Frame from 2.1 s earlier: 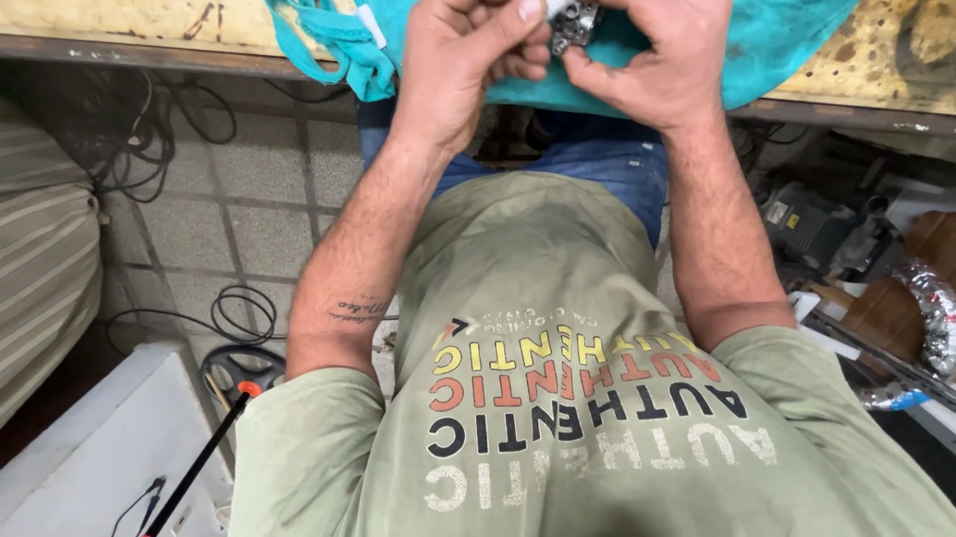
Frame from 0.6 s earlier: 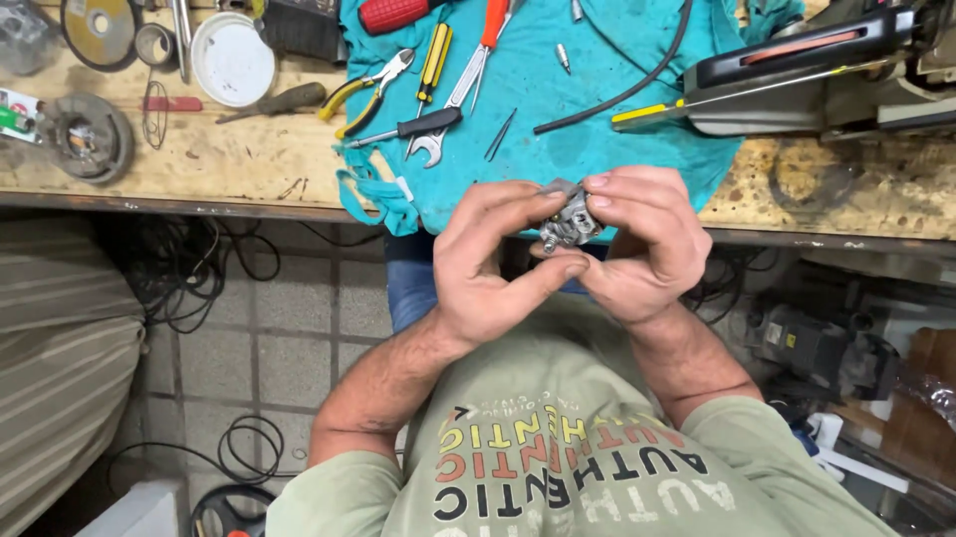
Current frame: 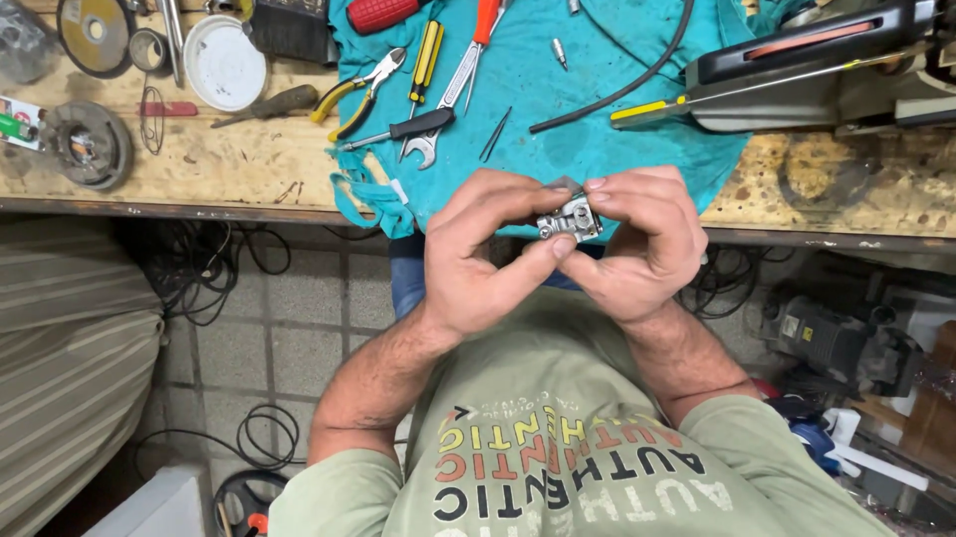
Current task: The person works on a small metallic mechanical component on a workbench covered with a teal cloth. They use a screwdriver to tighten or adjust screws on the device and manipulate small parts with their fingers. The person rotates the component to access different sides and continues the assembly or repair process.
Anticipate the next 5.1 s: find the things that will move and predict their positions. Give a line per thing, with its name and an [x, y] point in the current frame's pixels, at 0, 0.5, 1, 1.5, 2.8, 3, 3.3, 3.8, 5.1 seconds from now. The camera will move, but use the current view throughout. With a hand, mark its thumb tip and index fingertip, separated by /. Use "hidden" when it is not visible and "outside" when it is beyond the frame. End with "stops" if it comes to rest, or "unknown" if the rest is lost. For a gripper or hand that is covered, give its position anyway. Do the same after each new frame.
small metal carburetor: [571, 221] [567, 224] [545, 201] [537, 179] [527, 179] stops
gray and white sandpaper strip: [565, 185] [564, 187] [543, 165] [531, 141] [530, 189] stops
left hand: [563, 247]/[558, 198] [560, 242]/[558, 198] [541, 221]/[541, 176] [529, 188]/[531, 147] [516, 203]/[521, 189] [520, 206]/[525, 189] [524, 206]/[529, 188] [527, 199]/[530, 189] [515, 195]/[525, 181]
right hand: [551, 232]/[599, 203] [545, 235]/[598, 206] [547, 233]/[576, 175] [534, 205]/[552, 166] [532, 204]/[547, 176] [533, 205]/[547, 177] [531, 202]/[546, 175] stops

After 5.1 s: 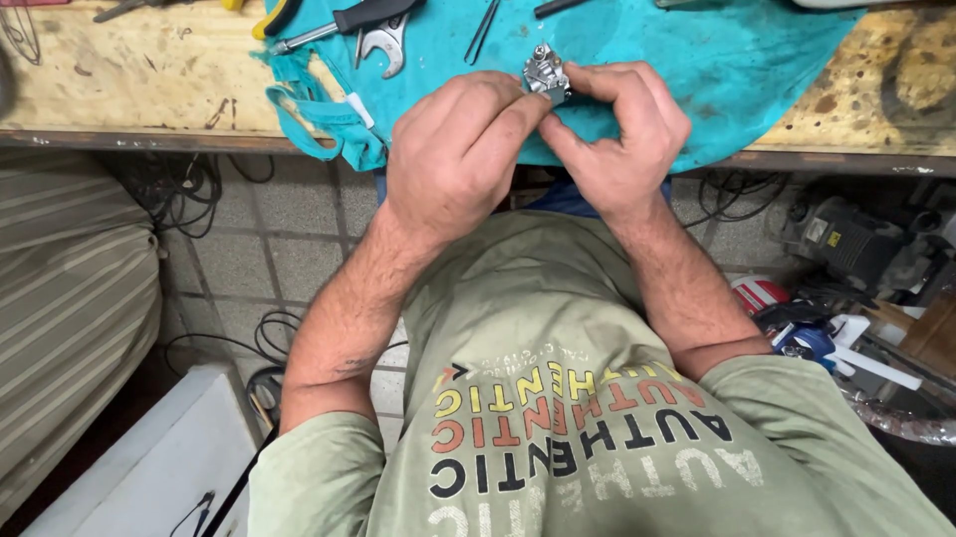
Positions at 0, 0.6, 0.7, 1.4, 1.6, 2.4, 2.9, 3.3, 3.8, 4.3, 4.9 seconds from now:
left hand: [530, 114]/[544, 94] [541, 121]/[550, 92] [541, 119]/[551, 95] [535, 111]/[536, 103] [526, 115]/[536, 102] [543, 125]/[551, 103] [543, 118]/[548, 107] [540, 118]/[545, 105] [528, 125]/[543, 105] [541, 128]/[549, 104] [551, 122]/[551, 114]

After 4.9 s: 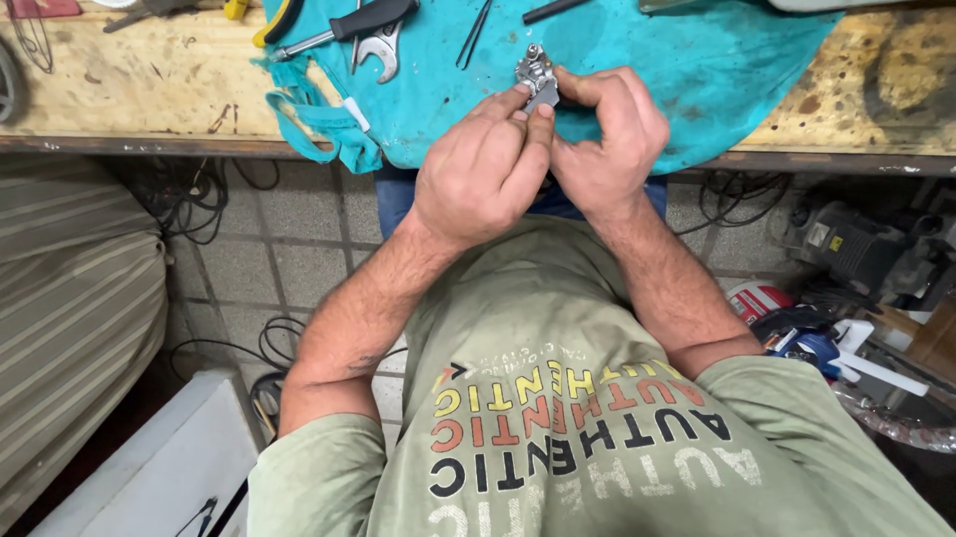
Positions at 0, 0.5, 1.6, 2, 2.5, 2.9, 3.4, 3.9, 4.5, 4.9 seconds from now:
left hand: [543, 118]/[543, 110] [536, 129]/[541, 105] [515, 124]/[526, 109] [527, 129]/[540, 101] [540, 121]/[540, 118] [526, 115]/[531, 107] [523, 130]/[539, 106] [530, 126]/[536, 109] [530, 117]/[534, 112] [522, 117]/[530, 100]

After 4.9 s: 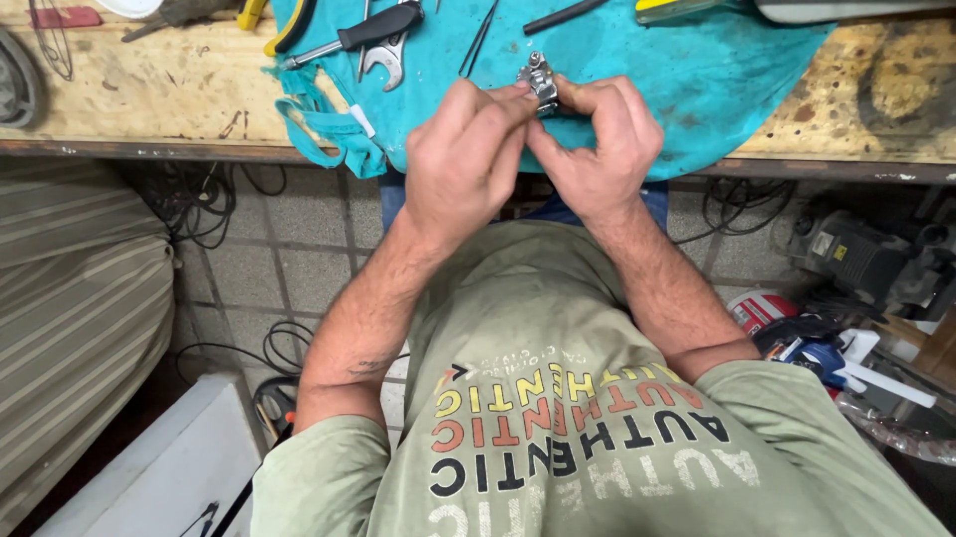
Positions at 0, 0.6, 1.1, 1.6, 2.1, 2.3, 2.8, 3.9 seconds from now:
left hand: [522, 117]/[529, 100] [521, 128]/[538, 102] [540, 128]/[544, 112] [530, 119]/[536, 106] [521, 128]/[534, 102] [531, 130]/[538, 108] [538, 124]/[540, 114] [531, 109]/[531, 109]

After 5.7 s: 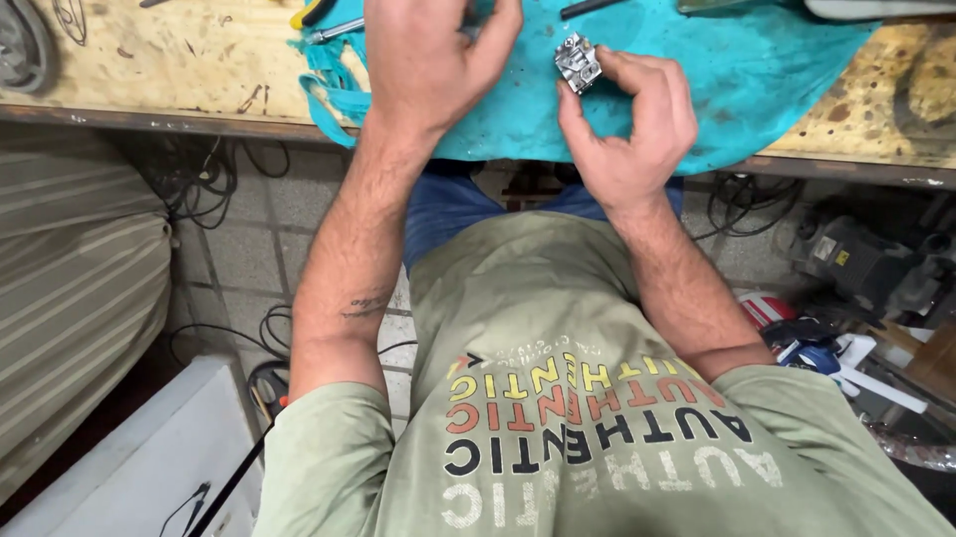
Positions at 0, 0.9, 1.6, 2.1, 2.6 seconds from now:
black tweezers: hidden [558, 80] [562, 80] [549, 87] [530, 65]

